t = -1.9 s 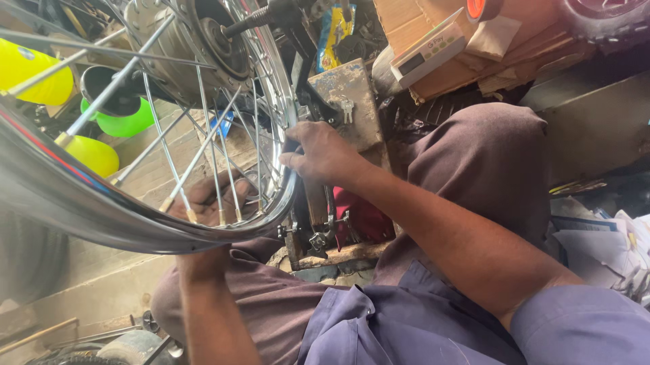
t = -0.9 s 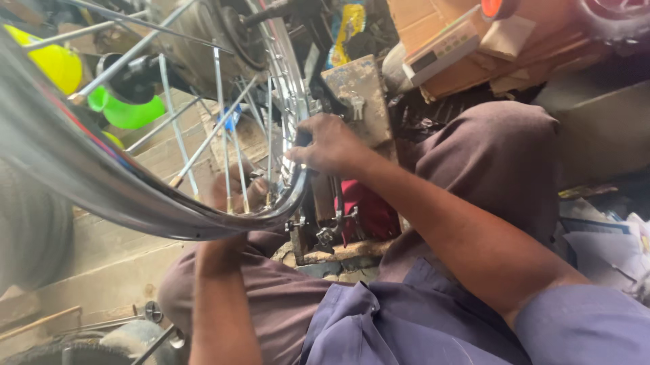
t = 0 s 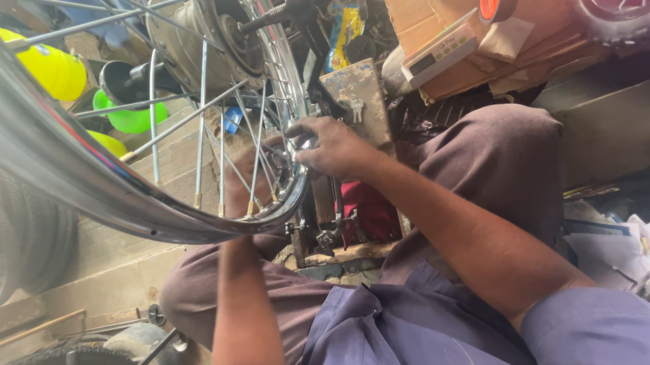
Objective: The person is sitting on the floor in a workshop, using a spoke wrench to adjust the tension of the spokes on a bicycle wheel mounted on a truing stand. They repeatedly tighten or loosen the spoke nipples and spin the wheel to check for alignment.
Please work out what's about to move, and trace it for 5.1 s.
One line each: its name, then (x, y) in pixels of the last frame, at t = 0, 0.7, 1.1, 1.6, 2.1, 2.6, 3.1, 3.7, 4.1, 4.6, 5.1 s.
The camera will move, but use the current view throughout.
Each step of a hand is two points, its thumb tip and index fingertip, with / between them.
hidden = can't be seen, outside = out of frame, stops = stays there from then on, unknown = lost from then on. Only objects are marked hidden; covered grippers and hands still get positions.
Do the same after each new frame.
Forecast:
chrome spoked wheel with hub motor: (201, 49) (210, 44) (208, 52) (203, 42) (207, 32) (207, 38) (211, 34) (209, 36) (203, 36) (208, 37) (211, 34)
small round metal spoke wrench: (291, 148) (278, 160) (280, 163) (283, 167) (283, 155) (281, 158) (282, 166) (278, 157) (282, 153) (288, 148) (293, 144)
left hand: (264, 157)/(282, 141) (269, 167)/(273, 151) (273, 159)/(263, 159) (266, 170)/(272, 157) (271, 150)/(265, 142) (266, 161)/(266, 148) (270, 160)/(271, 159) (274, 156)/(266, 151) (256, 153)/(252, 144) (274, 147)/(269, 133) (272, 153)/(270, 141)
right hand: (298, 156)/(288, 135) (287, 161)/(290, 157) (291, 168)/(288, 149) (290, 178)/(281, 159) (287, 161)/(288, 133) (284, 159)/(290, 149) (284, 166)/(286, 157) (286, 160)/(289, 146) (304, 130)/(306, 120) (300, 142)/(303, 129) (292, 154)/(296, 133)

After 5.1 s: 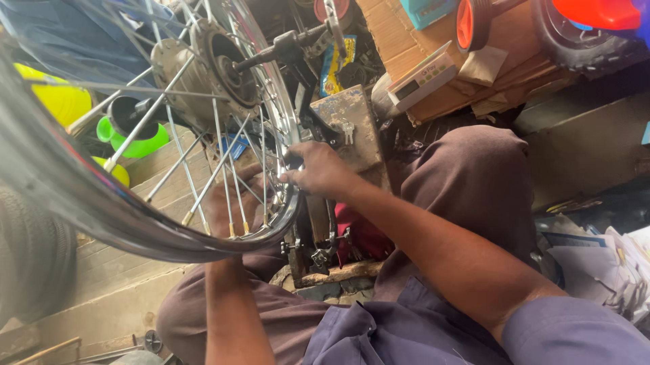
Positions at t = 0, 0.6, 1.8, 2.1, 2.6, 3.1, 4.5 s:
small round metal spoke wrench: (283, 168) (277, 174) (277, 186) (286, 170) (283, 174) (284, 177) hidden
left hand: (263, 178)/(261, 166) (279, 178)/(276, 175) (281, 190)/(263, 182) (256, 185)/(255, 174) (262, 198)/(258, 179) (246, 219)/(250, 189) (261, 208)/(259, 188)
right hand: (282, 179)/(287, 158) (282, 181)/(286, 172) (283, 194)/(281, 176) (287, 183)/(286, 158) (285, 185)/(287, 161) (284, 188)/(286, 170) (282, 169)/(292, 148)

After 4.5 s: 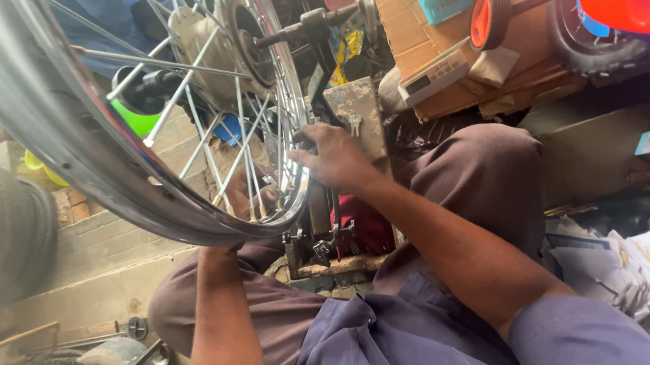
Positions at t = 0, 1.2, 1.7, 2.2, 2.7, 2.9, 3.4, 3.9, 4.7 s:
left hand: (267, 194)/(265, 174) (270, 187)/(270, 166) (278, 181)/(270, 174) (277, 170)/(275, 158) (271, 181)/(276, 162) (280, 174)/(278, 163) (280, 153)/(271, 148) (291, 162)/(275, 166) (264, 146)/(276, 146)
right hand: (291, 156)/(302, 135) (297, 148)/(303, 133) (296, 146)/(300, 135) (291, 157)/(295, 136) (292, 159)/(295, 142) (292, 156)/(295, 141) (291, 157)/(299, 130) (293, 158)/(296, 138) (290, 156)/(284, 147)

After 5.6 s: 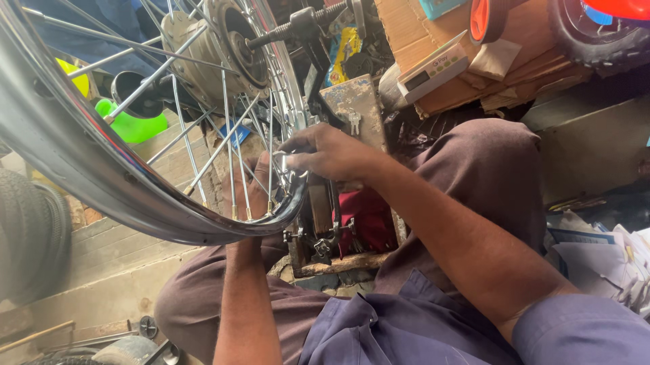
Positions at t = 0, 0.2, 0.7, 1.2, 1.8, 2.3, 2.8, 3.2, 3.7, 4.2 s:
chrome spoked wheel with hub motor: (213, 56) (216, 55) (214, 58) (215, 56) (213, 55) (212, 55) (212, 57) (211, 59) (211, 58) (197, 76)
left hand: (266, 154)/(269, 164) (265, 155)/(267, 160) (260, 151)/(266, 151) (261, 150)/(275, 168) (266, 156)/(276, 169) (265, 153)/(274, 148) (266, 156)/(270, 158) (265, 157)/(272, 159) (262, 153)/(272, 149) (259, 157)/(277, 155)

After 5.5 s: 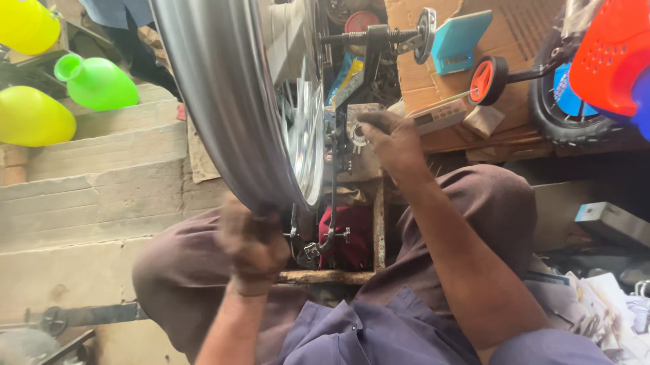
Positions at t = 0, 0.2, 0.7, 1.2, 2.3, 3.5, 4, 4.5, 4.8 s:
small round metal spoke wrench: (360, 133) (356, 144) (345, 146) (341, 143) (337, 141) (340, 143) (338, 137) (343, 135) (337, 139)
left hand: (266, 202)/(264, 192) (286, 216)/(279, 198) (302, 203)/(296, 191) (301, 201)/(295, 191) (303, 200)/(298, 191) (272, 159)/(267, 136) (298, 149)/(305, 157) (304, 159)/(303, 155) (305, 158)/(305, 154)
right hand: (364, 126)/(358, 117) (357, 139)/(356, 127) (348, 143)/(353, 130) (341, 143)/(350, 135) (336, 139)/(353, 132) (348, 145)/(335, 127) (346, 136)/(337, 127) (357, 140)/(332, 117) (346, 138)/(329, 126)

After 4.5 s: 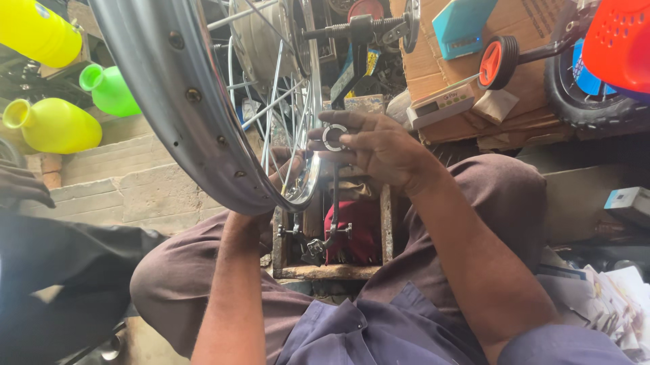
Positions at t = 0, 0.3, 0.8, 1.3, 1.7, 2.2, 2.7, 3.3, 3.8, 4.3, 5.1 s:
chrome spoked wheel with hub motor: (249, 51) (250, 53) (250, 58) (256, 59) (255, 61) (255, 62) (256, 62) (257, 61) (258, 63) (256, 61) (253, 58)
small round metal spoke wrench: (335, 137) (329, 140) (329, 141) (320, 150) (322, 147) (314, 151) (316, 150) (319, 146) (308, 151) (307, 152) (325, 141)
left hand: (297, 163)/(298, 157) (298, 161)/(299, 156) (299, 161)/(300, 153) (301, 162)/(296, 143) (302, 162)/(296, 144) (300, 160)/(294, 143) (300, 158)/(299, 144) (301, 158)/(300, 146) (300, 159)/(299, 143) (300, 164)/(287, 158) (298, 162)/(290, 145)
right hand: (349, 142)/(323, 118) (338, 139)/(322, 127) (338, 134)/(324, 130) (324, 146)/(320, 137) (323, 152)/(317, 131) (313, 154)/(315, 140) (315, 154)/(319, 138) (324, 144)/(319, 136) (311, 155)/(311, 140) (316, 152)/(308, 138) (331, 143)/(318, 125)

